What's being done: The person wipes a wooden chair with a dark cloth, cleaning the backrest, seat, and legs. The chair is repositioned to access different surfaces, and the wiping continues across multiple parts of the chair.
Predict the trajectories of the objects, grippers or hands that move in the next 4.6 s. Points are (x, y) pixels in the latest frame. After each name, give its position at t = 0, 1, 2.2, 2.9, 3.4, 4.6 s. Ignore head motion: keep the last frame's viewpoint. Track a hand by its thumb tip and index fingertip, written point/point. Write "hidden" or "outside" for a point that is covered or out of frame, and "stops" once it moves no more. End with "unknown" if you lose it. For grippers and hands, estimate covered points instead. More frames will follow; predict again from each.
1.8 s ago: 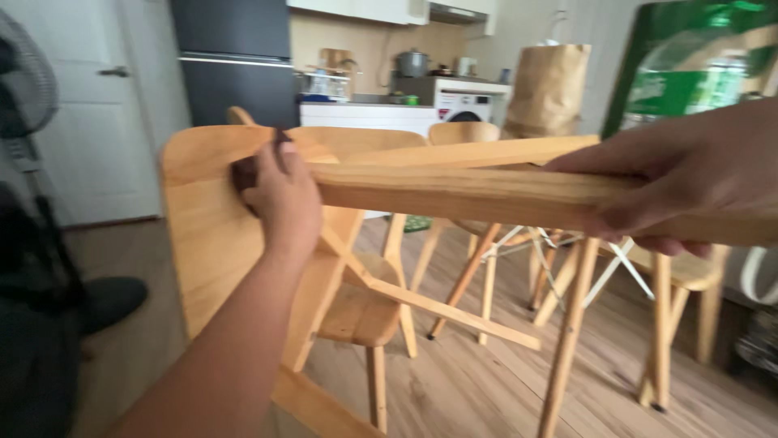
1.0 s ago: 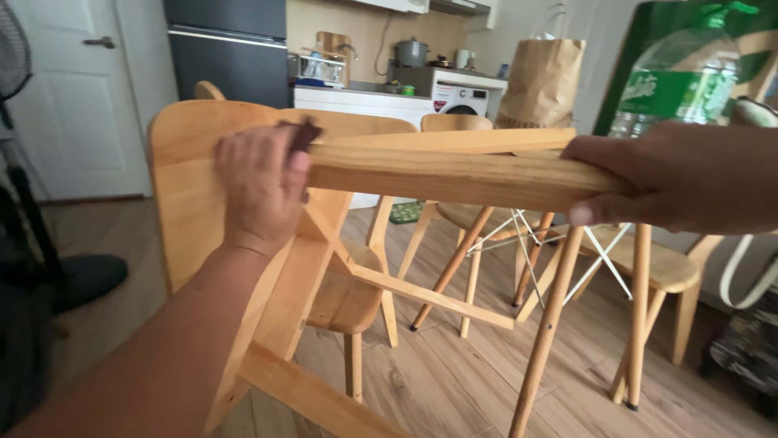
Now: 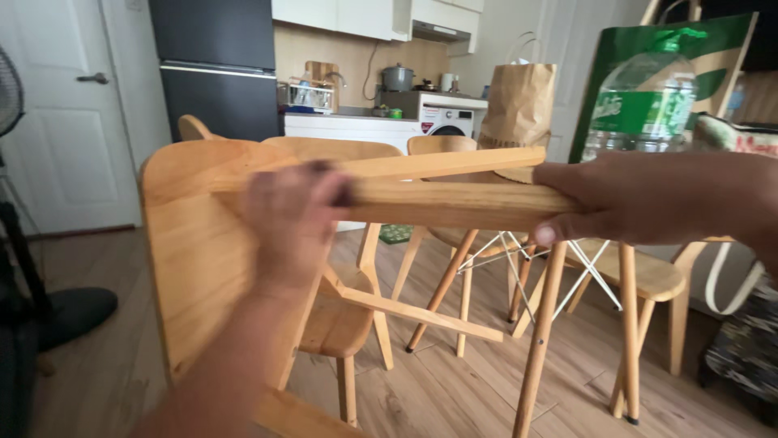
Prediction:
light wooden chair: (314, 255) (292, 258) (246, 270) (246, 268) (250, 267) (258, 269)
dark brown cloth: (323, 183) (333, 185) (270, 221) (321, 168) (278, 199) (543, 195)
left hand: (338, 206)/(343, 176) (394, 218)/(382, 171) (166, 211)/(121, 159) (186, 203)/(160, 178) (184, 208)/(152, 181) (187, 208)/(160, 192)
right hand: (540, 237)/(555, 223) (541, 233)/(553, 216) (303, 235)/(312, 204) (347, 167)/(330, 148) (282, 201)/(296, 190) (543, 215)/(525, 187)

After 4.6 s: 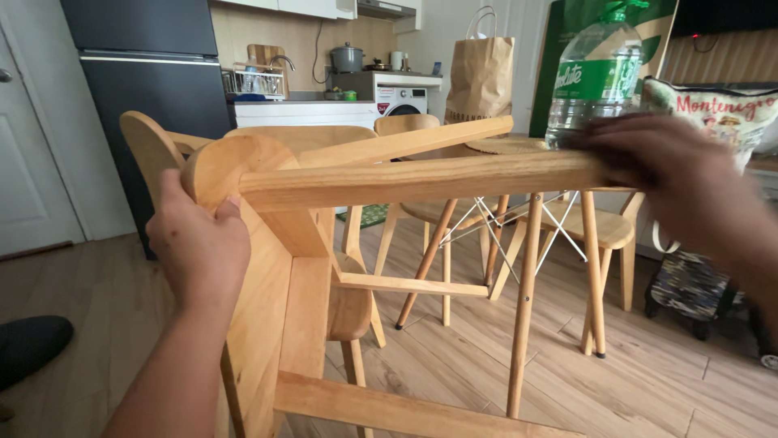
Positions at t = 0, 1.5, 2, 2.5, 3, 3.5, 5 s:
light wooden chair: (314, 253) (311, 253) (307, 254) (287, 264) (287, 261) (318, 263) (346, 257)
dark brown cloth: (604, 146) (332, 181) (499, 153) (308, 243) (283, 236) (300, 320) (378, 371)
left hand: (233, 199)/(203, 184) (241, 194)/(206, 174) (240, 196)/(203, 173) (240, 199)/(208, 176) (229, 200)/(181, 166) (239, 205)/(207, 184) (244, 209)/(222, 185)
right hand: (605, 164)/(585, 140) (343, 209)/(342, 169) (473, 186)/(489, 155) (288, 247)/(290, 221) (275, 266)/(278, 245) (283, 326)/(285, 304) (384, 405)/(370, 390)

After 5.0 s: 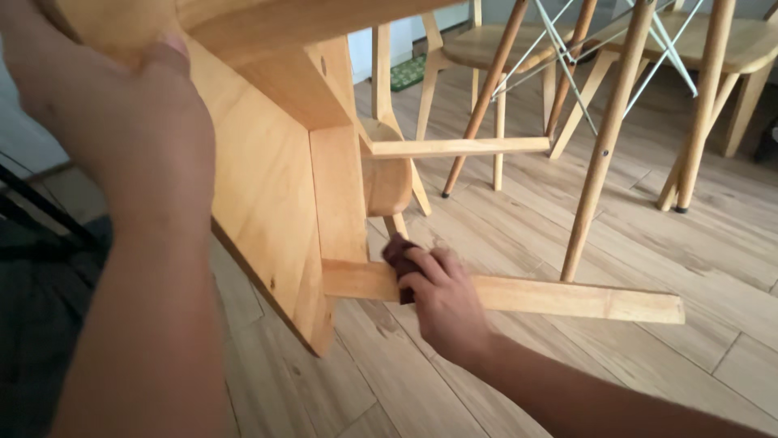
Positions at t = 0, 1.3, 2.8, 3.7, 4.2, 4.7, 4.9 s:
light wooden chair: (334, 124) (369, 129) (350, 150) (353, 149) (345, 144) (330, 144) (335, 149)
dark brown cloth: (404, 262) (540, 288) (482, 269) (433, 266) (400, 258) (445, 267) (362, 224)
left hand: (151, 60)/(78, 12) (246, 121)/(138, 61) (291, 201)/(230, 184) (288, 207)/(221, 190) (283, 210)/(208, 188) (276, 217)/(210, 199) (281, 212)/(204, 199)
right hand: (413, 297)/(395, 282) (543, 317)/(520, 273) (486, 294)/(470, 254) (454, 300)/(429, 258) (425, 308)/(399, 258) (450, 281)/(436, 262) (364, 229)/(369, 186)

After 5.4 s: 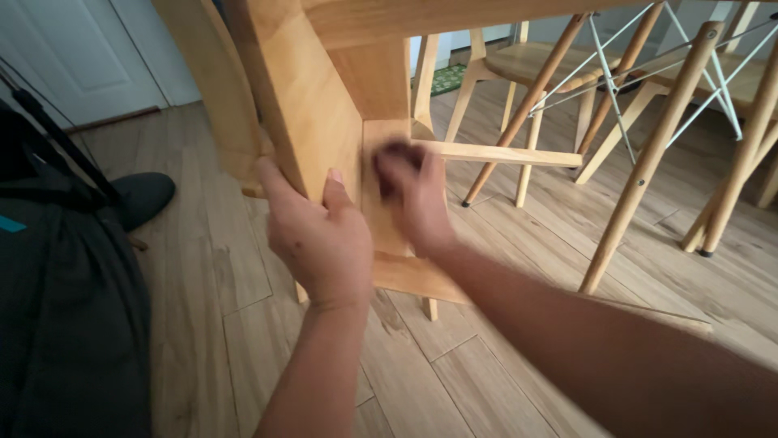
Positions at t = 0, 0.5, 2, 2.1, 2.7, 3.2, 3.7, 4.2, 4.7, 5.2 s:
light wooden chair: (387, 118) (382, 118) (436, 54) (437, 57) (384, 55) (391, 56) (394, 65) (378, 70) (371, 60) (353, 56)
dark brown cloth: (393, 167) (374, 196) hidden (411, 80) (407, 83) (387, 2) (423, 104) outside outside outside
left hand: (334, 178)/(279, 153) (329, 178)/(284, 155) outside outside outside outside (292, 11)/outside (300, 17)/outside (290, 15)/(243, 2) (295, 10)/outside
right hand: (391, 189)/(381, 159) (394, 225)/(375, 206) (422, 58)/(404, 48) (403, 66)/(398, 50) (400, 52)/(388, 39) (407, 50)/(400, 20) (447, 111)/(416, 104) outside outside outside

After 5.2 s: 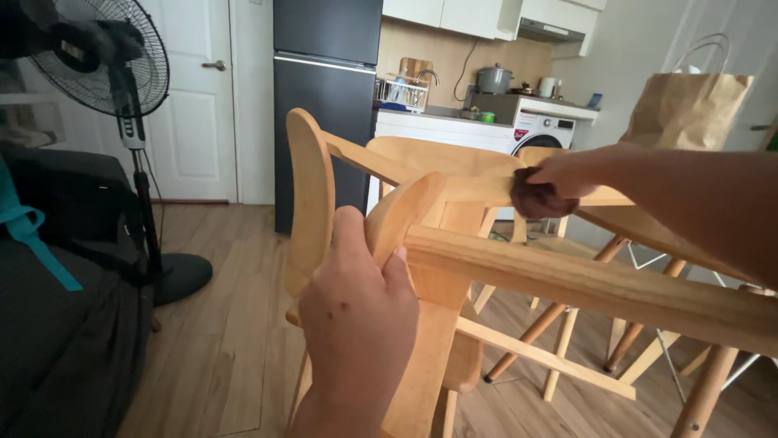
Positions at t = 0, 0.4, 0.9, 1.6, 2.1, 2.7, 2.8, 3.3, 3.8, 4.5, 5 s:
light wooden chair: (438, 299) (449, 301) (442, 308) (458, 317) (478, 327) (454, 312) (454, 309) (441, 278) (426, 261) (445, 284) (502, 267)
dark brown cloth: (539, 195) (458, 202) outside (650, 351) outside (453, 374) (468, 368) (444, 308) (434, 280) (428, 269) (519, 334)
left hand: (398, 252)/(367, 239) (401, 248)/(365, 225) (398, 255)/(362, 238) (394, 261)/(358, 242) (390, 264)/(350, 247) (392, 257)/(357, 233) (393, 256)/(357, 235) (373, 206)/(344, 181) (354, 191)/(327, 154) (498, 193)/(510, 140) (484, 177)/(492, 160)
right hand: (535, 204)/(507, 206) (471, 183)/(436, 191) outside (630, 336)/(629, 280) outside (479, 332)/(469, 322) (478, 325)/(474, 319) (433, 266)/(451, 254) (417, 237)/(437, 228) (425, 256)/(425, 239) (531, 297)/(529, 296)

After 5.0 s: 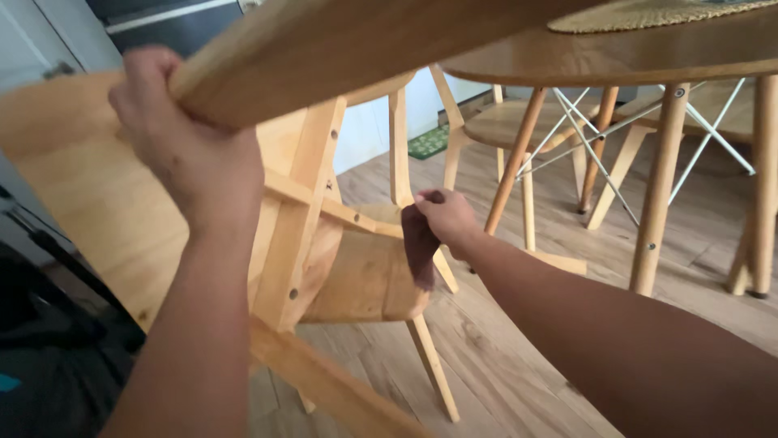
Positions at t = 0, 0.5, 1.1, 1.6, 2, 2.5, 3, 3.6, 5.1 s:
light wooden chair: (301, 201) (302, 201) (313, 192) (365, 155) (356, 160) (316, 180) (323, 182) (296, 196) (286, 197)
dark brown cloth: (419, 241) (406, 185) (441, 203) (432, 213) (402, 188) (436, 240) (404, 233) (383, 230) (415, 231)
left hand: (222, 103)/(185, 80) (237, 110)/(207, 79) (197, 115)/(150, 84) (285, 72)/(251, 40) (250, 97)/(189, 72) (207, 111)/(166, 105) (323, 206)/(284, 167) (300, 210)/(287, 188) (298, 210)/(283, 190)
right hand: (418, 200)/(422, 198) (431, 162)/(417, 166) (458, 176)/(450, 185) (443, 190)/(430, 199) (394, 204)/(392, 183) (461, 258)/(434, 240) (433, 246)/(404, 235) (411, 243)/(384, 232) (436, 256)/(418, 248)

